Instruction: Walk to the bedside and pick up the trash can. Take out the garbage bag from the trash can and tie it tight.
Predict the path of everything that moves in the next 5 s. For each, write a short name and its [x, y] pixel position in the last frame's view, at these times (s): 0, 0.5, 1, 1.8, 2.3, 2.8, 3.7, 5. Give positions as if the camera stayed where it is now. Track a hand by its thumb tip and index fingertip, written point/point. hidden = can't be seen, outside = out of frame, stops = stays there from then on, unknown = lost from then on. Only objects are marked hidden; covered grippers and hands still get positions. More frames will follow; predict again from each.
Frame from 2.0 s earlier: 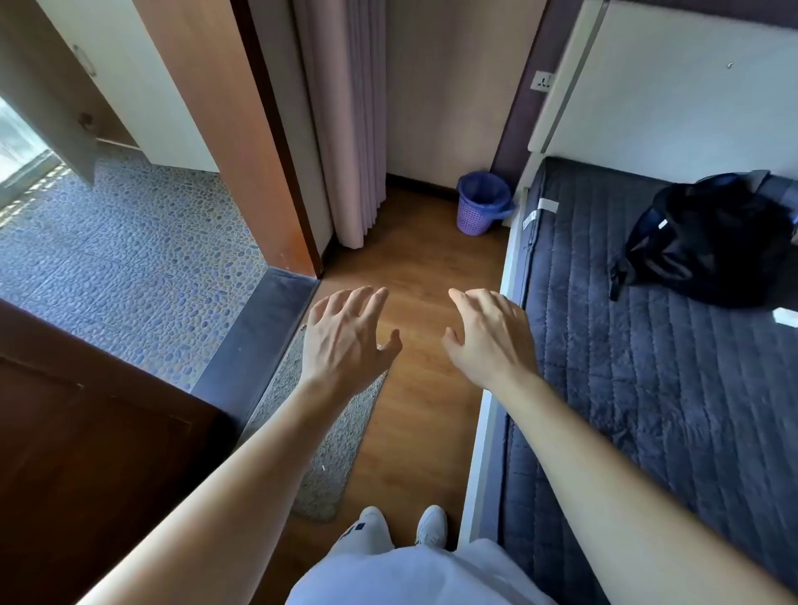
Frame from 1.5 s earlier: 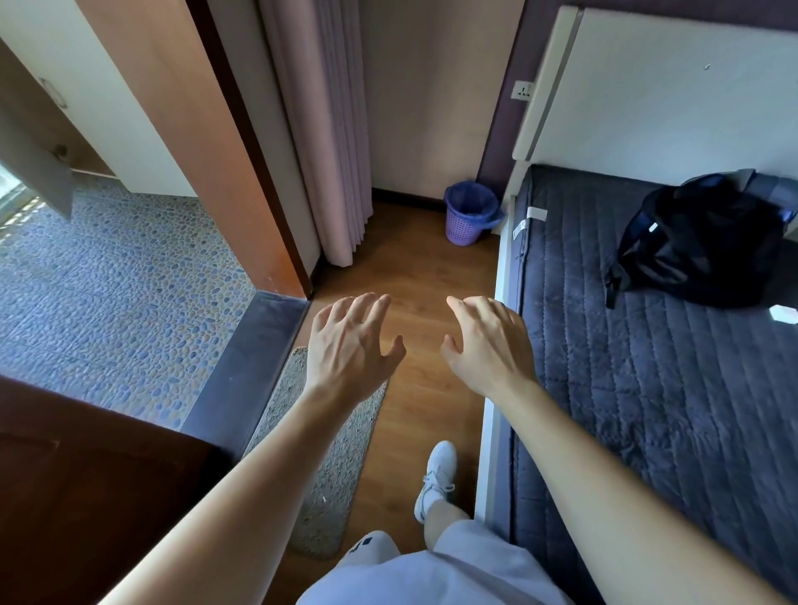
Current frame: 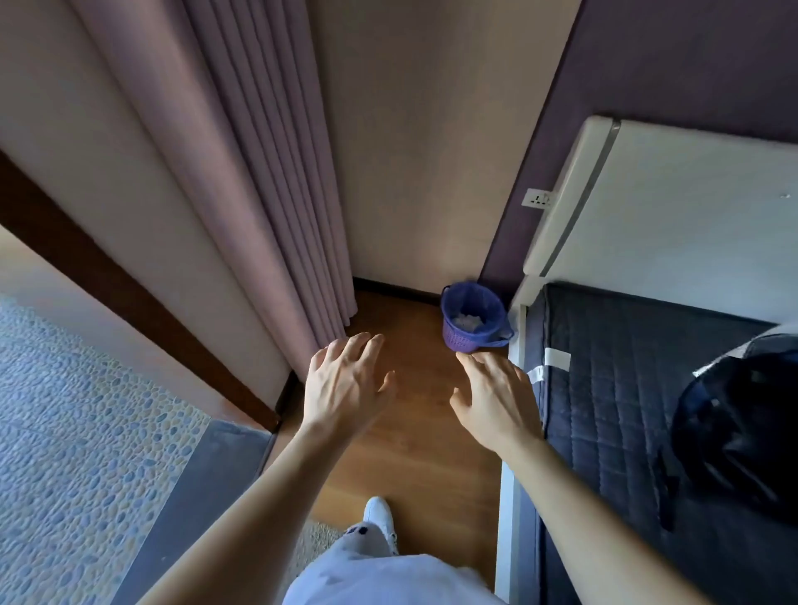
left hand: [391, 375]/[376, 339] [381, 282]/[370, 259] [399, 213]/[390, 197] [443, 203]/[444, 193] [447, 245]/[448, 239] [453, 294]/[453, 288] [461, 309]/[457, 290] [445, 284]/[447, 289]
right hand: [459, 396]/[462, 362] [430, 307]/[436, 282] [439, 237]/[447, 219] [481, 248]/[496, 230] [484, 279]/[498, 263] [487, 315]/[494, 307] [509, 335]/[512, 331] [494, 303]/[490, 307]

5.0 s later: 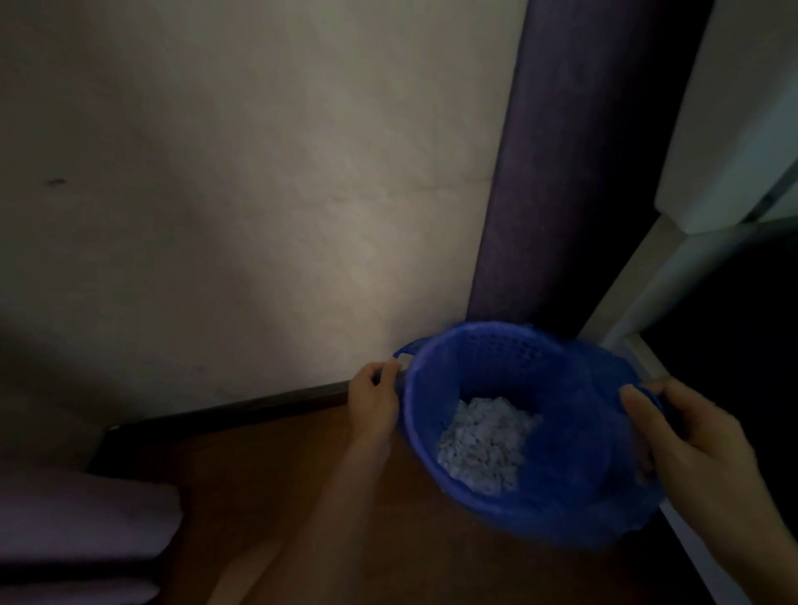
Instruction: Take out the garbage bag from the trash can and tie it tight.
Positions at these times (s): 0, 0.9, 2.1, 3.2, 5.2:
blue plastic garbage bag: [517, 433] [527, 419] [526, 427] [544, 432] [559, 459]
left hand: [392, 362]/[403, 374] [398, 321]/[419, 321] [400, 301]/[411, 305] [453, 343]/[481, 355] [488, 416]/[503, 387]
right hand: [624, 393]/[614, 415] [629, 305]/[604, 308] [735, 296]/[723, 232] [605, 365]/[598, 297] [525, 417]/[548, 397]

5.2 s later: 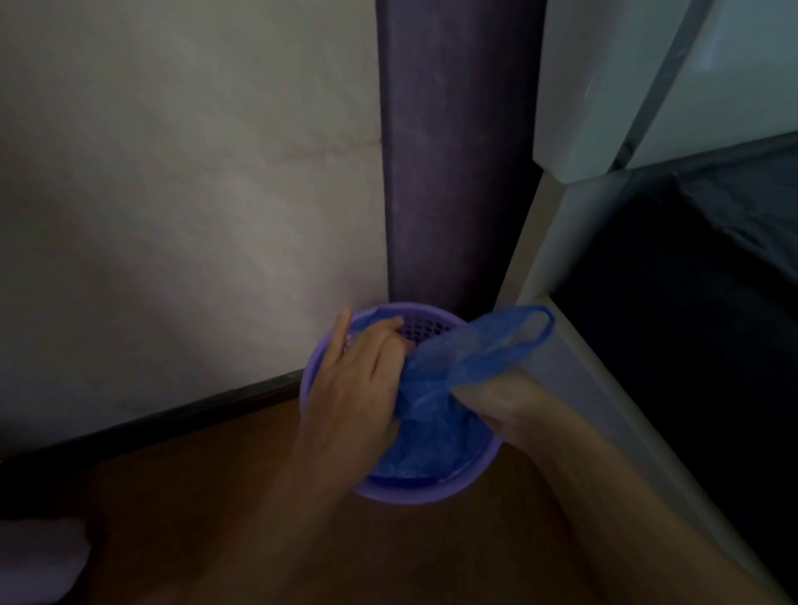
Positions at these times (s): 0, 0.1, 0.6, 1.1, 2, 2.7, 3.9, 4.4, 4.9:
blue plastic garbage bag: [433, 412] [430, 413] [416, 434] [425, 414] [399, 426] [414, 437] [415, 412] [406, 411] [402, 397]
left hand: [396, 387]/[407, 355] [393, 382]/[397, 360] [392, 404]/[411, 375] [413, 385]/[415, 369] [383, 374]/[394, 372] [425, 409]/[428, 402] [365, 350]/[358, 381] [338, 339]/[318, 366] [296, 309]/[304, 319]
right hand: [432, 383]/[447, 358] [434, 359]/[436, 344] [427, 394]/[406, 359] [414, 335]/[425, 351] [390, 406]/[390, 367] [427, 364]/[426, 383] [435, 320]/[431, 360] [466, 344]/[472, 363] [510, 266]/[500, 282]

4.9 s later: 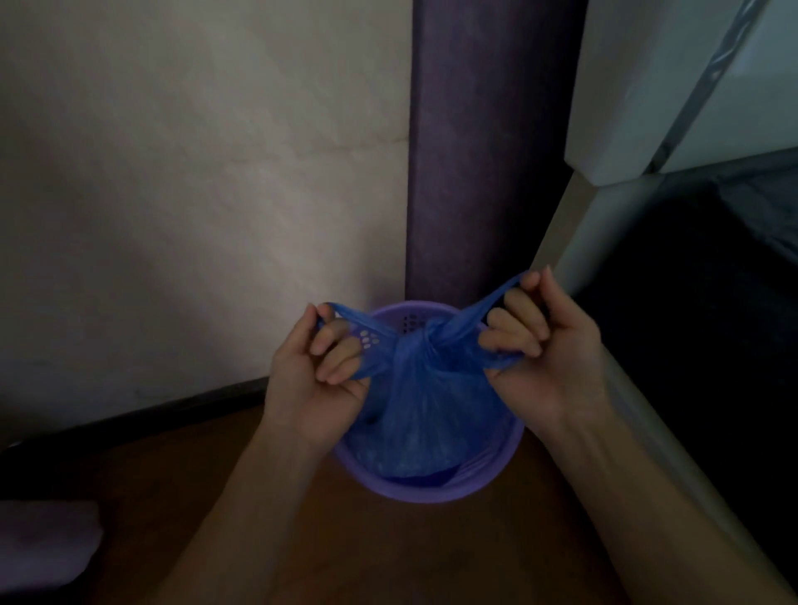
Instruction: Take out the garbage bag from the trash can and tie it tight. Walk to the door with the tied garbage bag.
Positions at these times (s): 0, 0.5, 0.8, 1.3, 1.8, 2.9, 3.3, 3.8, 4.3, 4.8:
blue plastic garbage bag: [423, 397] [410, 398] [407, 402] [404, 408] [423, 254] hidden hidden hidden hidden hidden
left hand: [318, 305]/[326, 315] [263, 377]/[240, 388] [295, 315]/[310, 334] [346, 322]/[369, 341] [359, 173]/[390, 178] unknown
right hand: [537, 268]/[528, 284] [569, 347]/[568, 352] [539, 290]/[518, 297] [437, 295]/[439, 334] [472, 94]/[456, 162] unknown

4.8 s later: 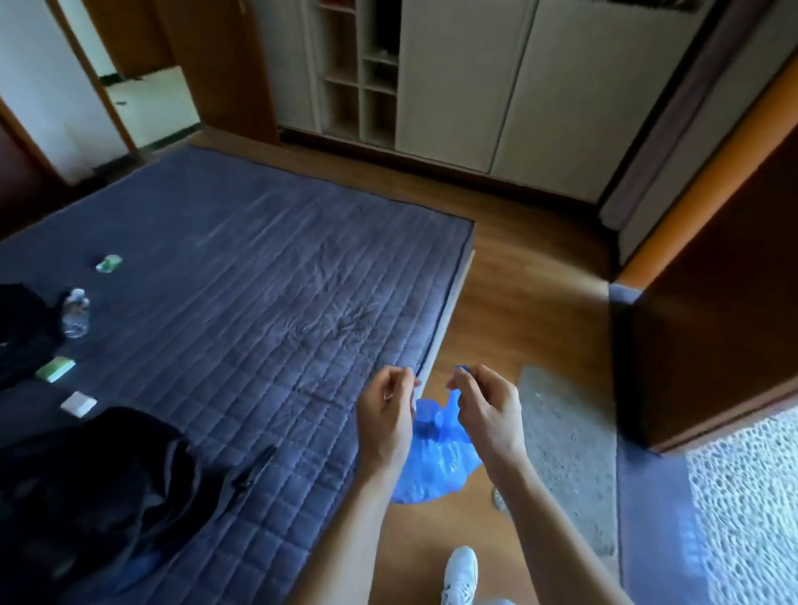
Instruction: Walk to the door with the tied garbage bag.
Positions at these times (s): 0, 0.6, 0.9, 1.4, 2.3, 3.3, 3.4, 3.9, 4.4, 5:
blue plastic garbage bag: [433, 454] [518, 396] [565, 329] [590, 265] [554, 164] [583, 118] [575, 123] [541, 88] [511, 86] [465, 63]
left hand: [406, 373]/[415, 394] [507, 331]/[511, 349] [555, 270]/[557, 285] [581, 221]/[583, 233] [550, 140]/[551, 148] [573, 102]/[576, 106] [566, 101]/[570, 104] [531, 75]/[534, 77] [497, 70]/[502, 70] [455, 61]/[459, 65]
right hand: [458, 371]/[455, 397] [553, 339]/[544, 356] [593, 278]/[593, 303] [612, 230]/[613, 252] [576, 145]/[577, 162] [594, 106]/[595, 111] [590, 104]/[588, 113] [553, 76]/[550, 81] [517, 71]/[516, 77] [464, 57]/[464, 62]

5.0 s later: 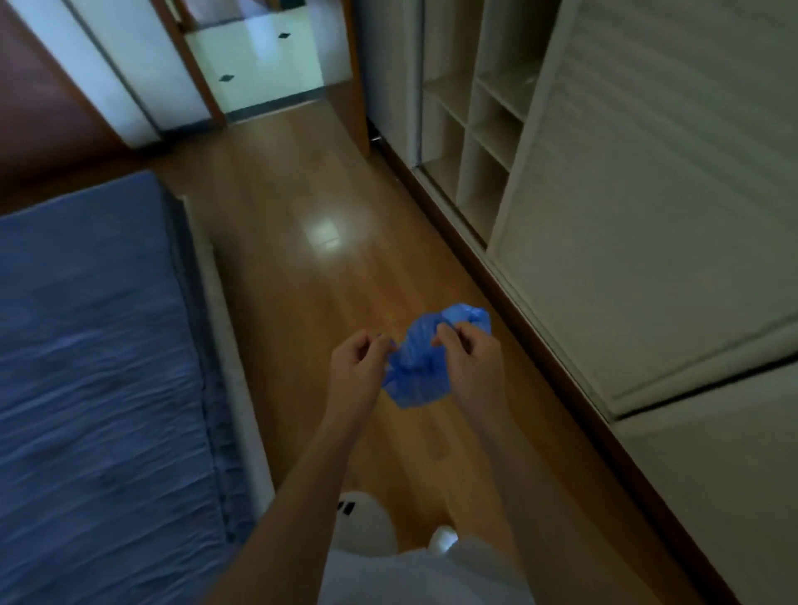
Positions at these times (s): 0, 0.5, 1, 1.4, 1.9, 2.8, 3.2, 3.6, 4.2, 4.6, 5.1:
blue plastic garbage bag: [424, 359] [307, 318] [237, 181] [240, 166] [227, 67] [141, 27] [134, 32] [129, 7] [122, 4] outside outside
left hand: [384, 341]/[389, 362] [275, 252]/[280, 266] [210, 172]/[218, 187] [201, 124]/[210, 135] [198, 61]/[207, 69] [118, 22]/[126, 33] [103, 15]/[109, 15] outside outside outside outside
right hand: [443, 329]/[434, 346] [316, 233]/[314, 252] [256, 146]/[252, 161] [245, 103]/[245, 119] [236, 39]/[232, 46] [153, 4]/[151, 13] outside/[137, 4] outside outside outside outside

